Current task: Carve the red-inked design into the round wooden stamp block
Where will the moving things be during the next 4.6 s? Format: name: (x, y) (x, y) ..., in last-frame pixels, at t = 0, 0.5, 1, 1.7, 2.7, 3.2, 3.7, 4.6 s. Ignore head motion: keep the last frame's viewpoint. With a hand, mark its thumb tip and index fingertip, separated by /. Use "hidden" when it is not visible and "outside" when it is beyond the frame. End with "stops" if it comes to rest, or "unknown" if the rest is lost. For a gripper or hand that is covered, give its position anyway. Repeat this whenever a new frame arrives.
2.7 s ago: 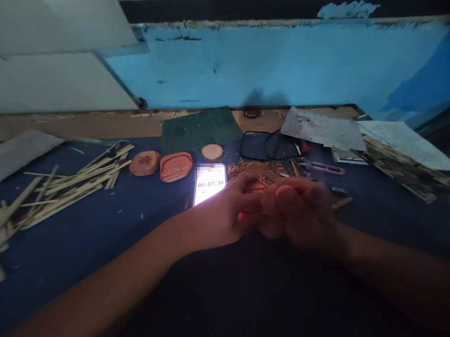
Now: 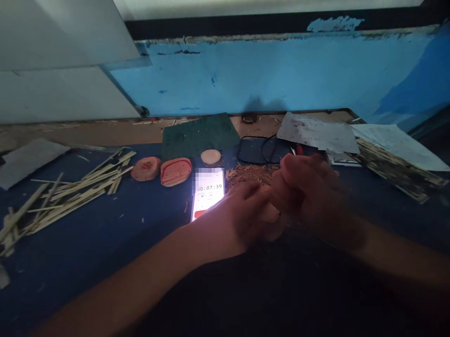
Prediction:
round wooden stamp block with red design: (264, 208) (256, 208) (259, 208) (262, 208) (259, 200) (257, 204) (238, 188) (237, 187)
slim red-handled carving knife: (298, 184) hidden hidden (301, 178) hidden hidden (284, 193) (286, 194)
right hand: (277, 154)/(302, 203) (269, 169)/(282, 212) (278, 154)/(300, 201) (284, 146)/(310, 188) (272, 174)/(284, 213) (280, 176)/(293, 220) (270, 175)/(289, 213) (271, 173)/(289, 208)

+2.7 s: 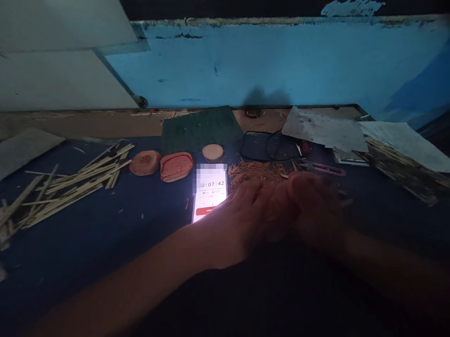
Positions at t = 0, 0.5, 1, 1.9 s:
round wooden stamp block with red design: (266, 200) (263, 204) (244, 187) (243, 185)
left hand: (269, 225)/(287, 204) (265, 225)/(280, 204) (258, 195)/(260, 182) (227, 176)/(214, 161)
right hand: (281, 173)/(292, 215) (292, 176)/(302, 222) (279, 175)/(297, 214) (281, 172)/(297, 209)

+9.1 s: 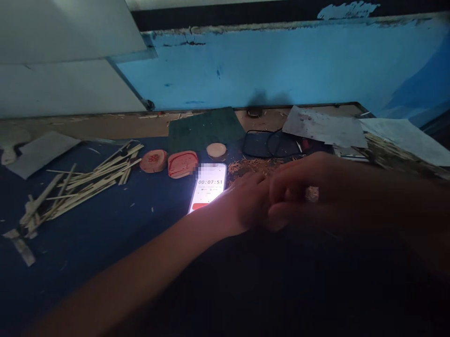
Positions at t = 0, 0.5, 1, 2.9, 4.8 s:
slim red-handled carving knife: (295, 194) (298, 176) hidden (323, 180) (308, 182)
right hand: (271, 218)/(271, 227) (291, 158)/(298, 196) (277, 179)/(302, 210) (296, 195)/(310, 208) unknown

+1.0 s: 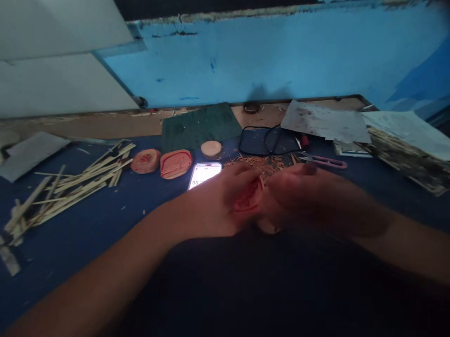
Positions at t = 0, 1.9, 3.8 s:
slim red-handled carving knife: hidden (324, 180) (308, 182)
right hand: (272, 182)/(301, 215) (295, 198)/(310, 211) unknown

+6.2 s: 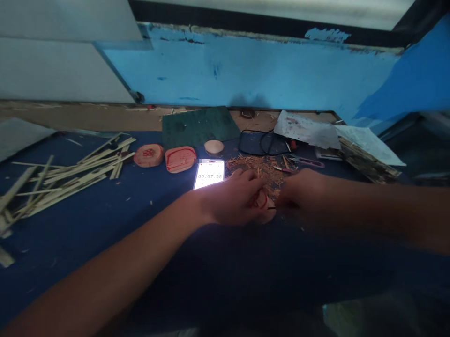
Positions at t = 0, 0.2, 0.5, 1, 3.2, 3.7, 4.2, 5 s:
round wooden stamp block with red design: (259, 199) (260, 200) (259, 200) (256, 197) hidden (250, 196) stops
slim red-handled carving knife: (285, 170) (285, 170) (285, 170) (285, 170) (277, 177) (277, 185) (277, 175) (274, 184)
left hand: (267, 216)/(265, 192) (270, 216)/(268, 187) (268, 216)/(268, 191) (265, 211)/(279, 181) unknown

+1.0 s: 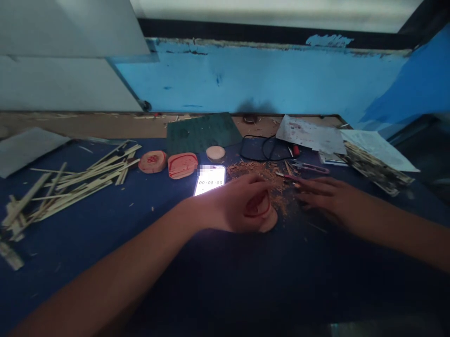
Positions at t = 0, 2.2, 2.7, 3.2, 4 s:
slim red-handled carving knife: (298, 181) (275, 184) (273, 193) (276, 182) (270, 191)
right hand: (318, 200)/(295, 195) (267, 174)/(293, 205) (278, 183)/(296, 218) (276, 157)/(295, 180) (272, 181)/(294, 210)

